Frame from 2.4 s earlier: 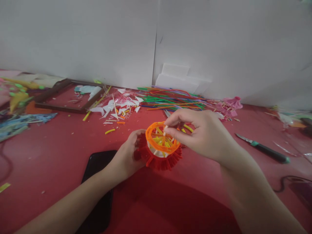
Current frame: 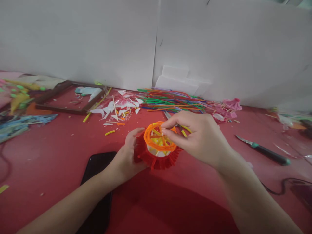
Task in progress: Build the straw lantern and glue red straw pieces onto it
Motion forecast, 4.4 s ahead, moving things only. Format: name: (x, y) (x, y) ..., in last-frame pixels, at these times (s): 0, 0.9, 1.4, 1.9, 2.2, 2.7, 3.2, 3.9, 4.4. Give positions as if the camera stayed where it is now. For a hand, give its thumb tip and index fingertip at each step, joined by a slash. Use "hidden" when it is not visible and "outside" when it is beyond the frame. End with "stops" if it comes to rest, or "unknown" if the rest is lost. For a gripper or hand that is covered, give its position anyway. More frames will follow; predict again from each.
orange, red and yellow straw lantern: (159, 145) (156, 143) (161, 148) (159, 145) (160, 147) (159, 151) stops
scissors with yellow and red handles: (185, 131) (185, 131) (185, 131) (185, 131) (185, 131) (185, 131) (176, 128) hidden hidden
left hand: (155, 161)/(143, 131) (154, 156)/(141, 130) (154, 158)/(144, 129) (149, 153)/(143, 130) (137, 167)/(144, 130) (136, 144)/(135, 126) (157, 139)/(160, 131) (164, 139)/(164, 135) (165, 138)/(165, 137)
right hand: (167, 130)/(164, 134) (193, 139)/(190, 133) (174, 155)/(171, 155) (170, 157)/(168, 158) (171, 161)/(168, 163) (190, 139)/(189, 135) (180, 139)/(185, 137) (199, 150)/(212, 148) (196, 160)/(203, 146)

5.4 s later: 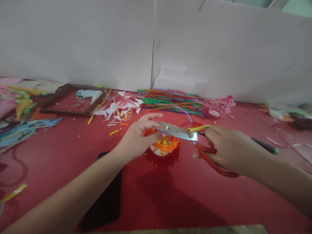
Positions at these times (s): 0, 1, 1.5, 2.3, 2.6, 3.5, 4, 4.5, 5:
scissors with yellow and red handles: (196, 136) (196, 134) (194, 132) (192, 131) (192, 130) (192, 127) (192, 127) (190, 127) (193, 126)
left hand: (168, 134)/(168, 132) (165, 133)/(168, 131) (160, 135)/(167, 134) (166, 135)/(169, 131) (165, 135)/(168, 132) (166, 135)/(168, 131) (166, 135)/(168, 132) (168, 132)/(169, 131) (171, 130)/(169, 130)
right hand: (193, 150)/(200, 136) (199, 141)/(205, 139) (197, 138)/(203, 134) (195, 137)/(199, 134) (196, 136)/(199, 131) (199, 132)/(200, 127) (196, 133)/(200, 129) (195, 133)/(200, 133) (188, 132)/(202, 138)

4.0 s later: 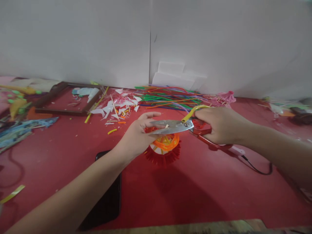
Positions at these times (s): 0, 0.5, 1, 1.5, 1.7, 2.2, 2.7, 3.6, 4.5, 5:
orange, red and yellow straw lantern: (163, 144) (163, 144) (164, 143) (164, 140) (163, 140) (163, 140) (164, 141) (164, 140) (161, 138) (160, 136)
scissors with yellow and red handles: (190, 125) (189, 125) (192, 124) (187, 141) (187, 141) (187, 141) (187, 141) (187, 141) (187, 141) (183, 129)
left hand: (164, 133)/(167, 130) (166, 131)/(167, 129) (169, 129)/(168, 128) (167, 141)/(160, 116) (172, 159)/(157, 118) (171, 153)/(159, 121) (172, 153)/(160, 121) (172, 159)/(157, 118) unknown
right hand: (195, 130)/(199, 126) (194, 131)/(199, 130) (187, 130)/(201, 136) (184, 123)/(183, 126) (169, 126)/(168, 124) (168, 126)/(167, 129) (168, 129)/(166, 133) (167, 130)/(162, 122) (170, 126)/(165, 121) (192, 144)/(192, 143)

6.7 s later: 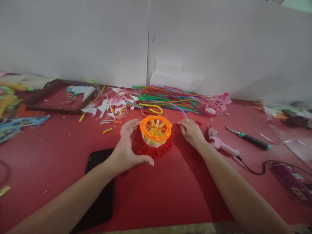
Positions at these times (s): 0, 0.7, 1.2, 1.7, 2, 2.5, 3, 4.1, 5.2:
short red straw piece: hidden (191, 118) (170, 106) (166, 106) (174, 108) (177, 118) (172, 109) (167, 126) (164, 129)
left hand: (154, 166)/(137, 121) (137, 149)/(139, 123) (120, 129)/(133, 123) (155, 105)/(161, 109) (155, 106)/(157, 112) (157, 109)/(163, 117) (153, 105)/(161, 113) (156, 114)/(162, 118) (157, 122)/(163, 120)
right hand: (182, 126)/(176, 125) (195, 117)/(192, 116) (173, 111)/(172, 113) (171, 107)/(168, 107) (162, 113)/(168, 107) (176, 117)/(171, 119) (177, 107)/(179, 112) (173, 133)/(171, 140) (172, 137)/(169, 140)

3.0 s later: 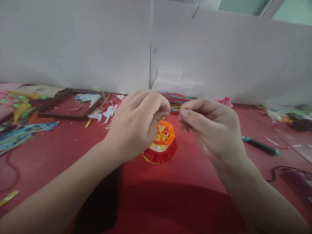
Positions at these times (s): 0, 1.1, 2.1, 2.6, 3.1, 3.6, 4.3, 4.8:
short red straw piece: (175, 112) (170, 130) (167, 132) (167, 135) hidden hidden hidden hidden
handful of short red straw pieces: (197, 128) (197, 128) (197, 128) (197, 128) (197, 128) (197, 128) (197, 128) (134, 101)
left hand: (157, 110)/(164, 117) (159, 118)/(165, 122) (160, 126)/(166, 124) (162, 127)/(167, 121) (163, 129)/(164, 111) (148, 85)/(158, 98) (127, 59)/(148, 87) (84, 46)/(109, 73)
right hand: (180, 111)/(182, 115) (177, 136)/(175, 142) (176, 140)/(173, 144) (176, 140)/(171, 142) (204, 116)/(202, 118) (187, 126)/(194, 121) (185, 123)/(188, 132) (128, 86)/(132, 101)

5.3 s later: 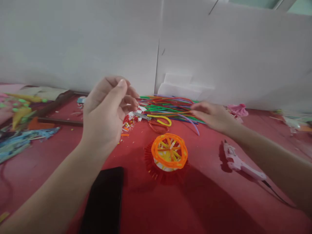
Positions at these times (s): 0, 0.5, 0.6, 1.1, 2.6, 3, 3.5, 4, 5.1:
handful of short red straw pieces: (132, 113) (124, 118) stops
bunch of long red straws: (173, 100) (173, 100) (173, 100) (173, 100) (178, 89) (172, 95) (173, 92) (184, 89) (174, 94)
left hand: (124, 78)/(130, 85) (166, 198)/(148, 135) (169, 196)/(151, 139) (155, 173)/(151, 140) (141, 137)/(140, 138) (143, 140)/(141, 138) (145, 149)/(142, 136) stops
right hand: (193, 112)/(190, 111) (249, 176)/(246, 165) (253, 175)/(249, 165) (193, 114)/(189, 112) (176, 93)/(177, 93) (169, 100)/(169, 97) (171, 94)/(169, 91) (174, 96)/(172, 93) unknown

